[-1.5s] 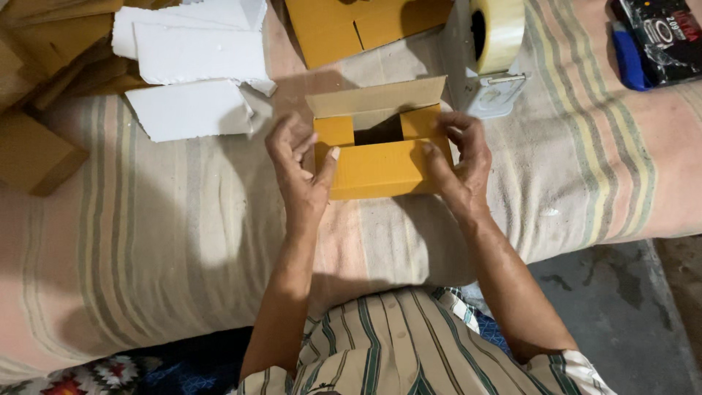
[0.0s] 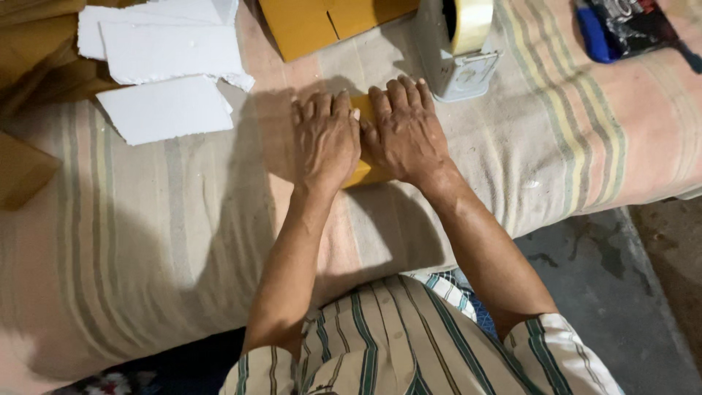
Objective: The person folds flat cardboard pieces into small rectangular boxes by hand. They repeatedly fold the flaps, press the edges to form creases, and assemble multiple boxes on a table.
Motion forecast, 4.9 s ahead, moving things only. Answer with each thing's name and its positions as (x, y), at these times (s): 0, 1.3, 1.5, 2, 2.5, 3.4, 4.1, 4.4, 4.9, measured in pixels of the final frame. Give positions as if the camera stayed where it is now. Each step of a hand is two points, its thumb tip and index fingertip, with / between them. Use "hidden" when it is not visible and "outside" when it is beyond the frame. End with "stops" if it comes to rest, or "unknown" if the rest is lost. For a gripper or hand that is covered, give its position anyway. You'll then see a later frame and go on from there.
left hand: (355, 113)/(343, 92) (330, 99)/(322, 107) (333, 101)/(328, 107) (341, 98)/(333, 106) (357, 166)/(345, 118) (355, 180)/(306, 136) (308, 132)/(303, 122) (333, 105)/(327, 99) (341, 101)/(341, 103)
right hand: (365, 121)/(377, 86) (365, 110)/(377, 106) (349, 109)/(362, 102) (374, 96)/(381, 91) (368, 192)/(363, 97) (386, 179)/(420, 113) (322, 143)/(319, 103) (350, 104)/(366, 98) (357, 98)/(362, 98)

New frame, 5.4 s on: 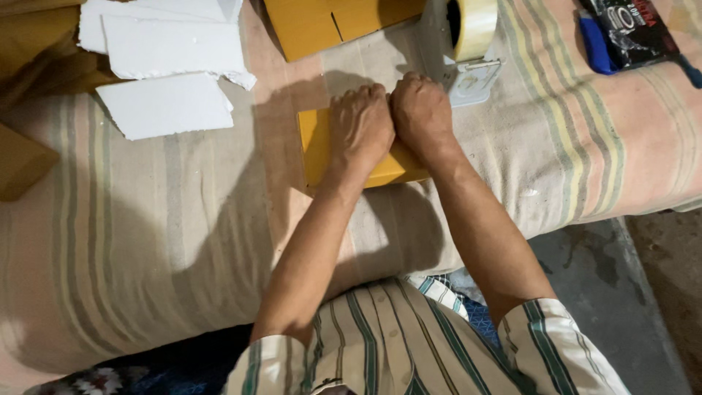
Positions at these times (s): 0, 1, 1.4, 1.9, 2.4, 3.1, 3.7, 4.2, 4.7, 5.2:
small yellow cardboard box: (369, 142) (364, 145) (354, 147) (366, 144) (366, 144) (367, 140) (368, 144) (371, 145) (365, 139) (364, 143)
left hand: (377, 105)/(378, 100) (334, 115)/(336, 113) (336, 106)/(327, 106) (362, 197)/(348, 132) (356, 186)/(322, 148) (323, 161)/(322, 144) (375, 100)/(368, 111) (322, 166)/(300, 141) (331, 162)/(319, 136) (365, 112)/(335, 110)
right hand: (390, 94)/(403, 90) (352, 104)/(358, 100) (362, 134)/(369, 93) (364, 157)/(355, 115) (384, 181)/(447, 108) (330, 138)/(332, 107) (381, 123)/(397, 107) (391, 98)/(407, 95) (303, 115)/(318, 117) (392, 83)/(402, 77)

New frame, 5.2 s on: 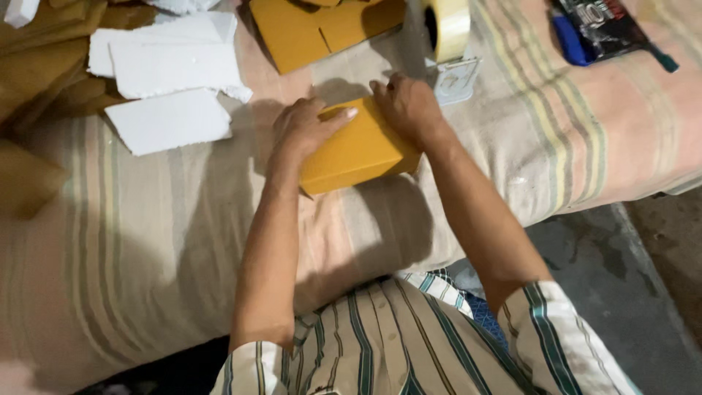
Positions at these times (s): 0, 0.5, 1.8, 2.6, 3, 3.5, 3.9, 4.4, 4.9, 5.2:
left hand: (352, 111)/(325, 113) (358, 187)/(343, 129) (326, 112)/(310, 105) (315, 119)/(292, 112) (309, 115)/(293, 115) (340, 139)/(291, 117) (338, 124)/(300, 117) (327, 117)/(308, 116) stops
right hand: (375, 85)/(386, 79) (372, 197)/(374, 108) (370, 132)/(388, 89) (348, 110)/(368, 94) (367, 96)/(387, 95) (361, 122)/(382, 85) (353, 116)/(385, 90) (356, 106)/(380, 94) (352, 109)/(380, 102) (358, 109)/(379, 99)

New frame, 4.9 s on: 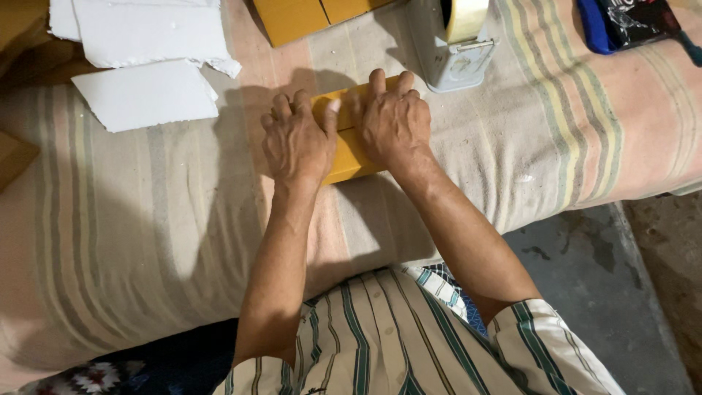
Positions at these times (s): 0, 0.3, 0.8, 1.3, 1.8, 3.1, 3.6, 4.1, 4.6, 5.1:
small yellow cardboard box: (346, 133) (346, 132) (347, 132) (346, 132) (345, 133) (337, 133) (334, 142) (340, 138) stops
left hand: (325, 104)/(303, 100) (324, 104)/(304, 102) (333, 106)/(300, 98) (321, 105)/(300, 100) (320, 111)/(292, 88) (324, 180)/(273, 127) (283, 169)/(264, 127) (309, 148)/(304, 138) (322, 147)/(272, 98) (321, 153)/(304, 122)
right hand: (352, 95)/(384, 88) (359, 95)/(383, 85) (351, 94)/(384, 86) (350, 99)/(384, 84) (338, 103)/(381, 62) (377, 182)/(380, 114) (372, 191)/(361, 159) (377, 136)/(383, 92) (378, 120)/(398, 75) (359, 127)/(387, 85)

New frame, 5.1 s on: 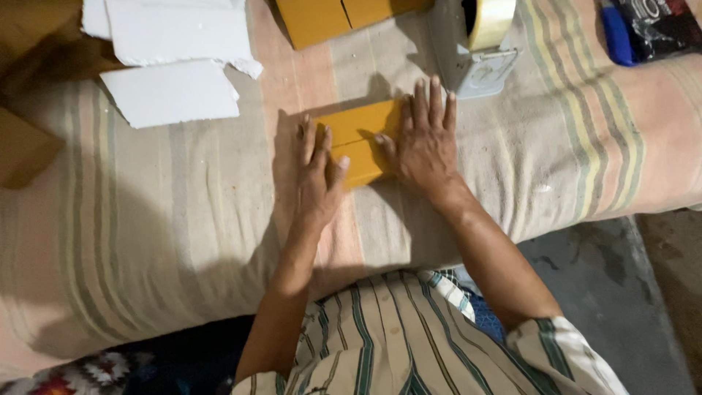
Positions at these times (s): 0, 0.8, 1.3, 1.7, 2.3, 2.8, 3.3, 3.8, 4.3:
small yellow cardboard box: (362, 143) (370, 144) (382, 145) (370, 143) (366, 147) (369, 146) (366, 146) (367, 145) (367, 140)
left hand: (341, 159)/(326, 128) (348, 143)/(330, 115) (372, 109)/(360, 112) (357, 102)/(353, 97) (341, 106)/(331, 116) (351, 147)/(338, 113) (347, 194)/(331, 137) (341, 143)/(315, 117) (351, 130)/(316, 107)
right hand: (380, 135)/(410, 94) (393, 123)/(413, 87) (410, 118)/(420, 92) (364, 109)/(375, 104) (378, 102)/(388, 102) (371, 146)/(389, 95) (399, 187)/(397, 110) (396, 127)/(415, 95) (372, 124)/(419, 87)

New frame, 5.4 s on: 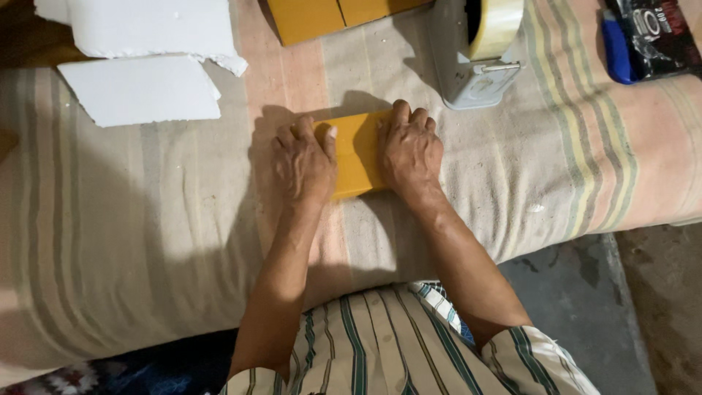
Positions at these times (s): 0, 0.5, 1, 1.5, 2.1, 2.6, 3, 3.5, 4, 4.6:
small yellow cardboard box: (358, 156) (356, 154) (355, 153) (356, 153) (353, 149) (347, 151) (343, 152) (353, 153) (349, 91) (327, 4)
left hand: (336, 131)/(307, 119) (345, 137)/(306, 125) (346, 134)/(307, 125) (325, 125)/(303, 115) (326, 133)/(302, 99) (331, 130)/(306, 92) (322, 134)/(291, 99) (329, 149)/(282, 117) (315, 85)/(277, 54) (278, 4)/outside
right hand: (380, 121)/(400, 110) (368, 124)/(398, 114) (348, 141)/(398, 101) (374, 127)/(398, 104) (371, 123)/(388, 93) (359, 125)/(374, 95) (359, 128)/(375, 98) (390, 132)/(412, 95) (384, 53)/(410, 9) outside

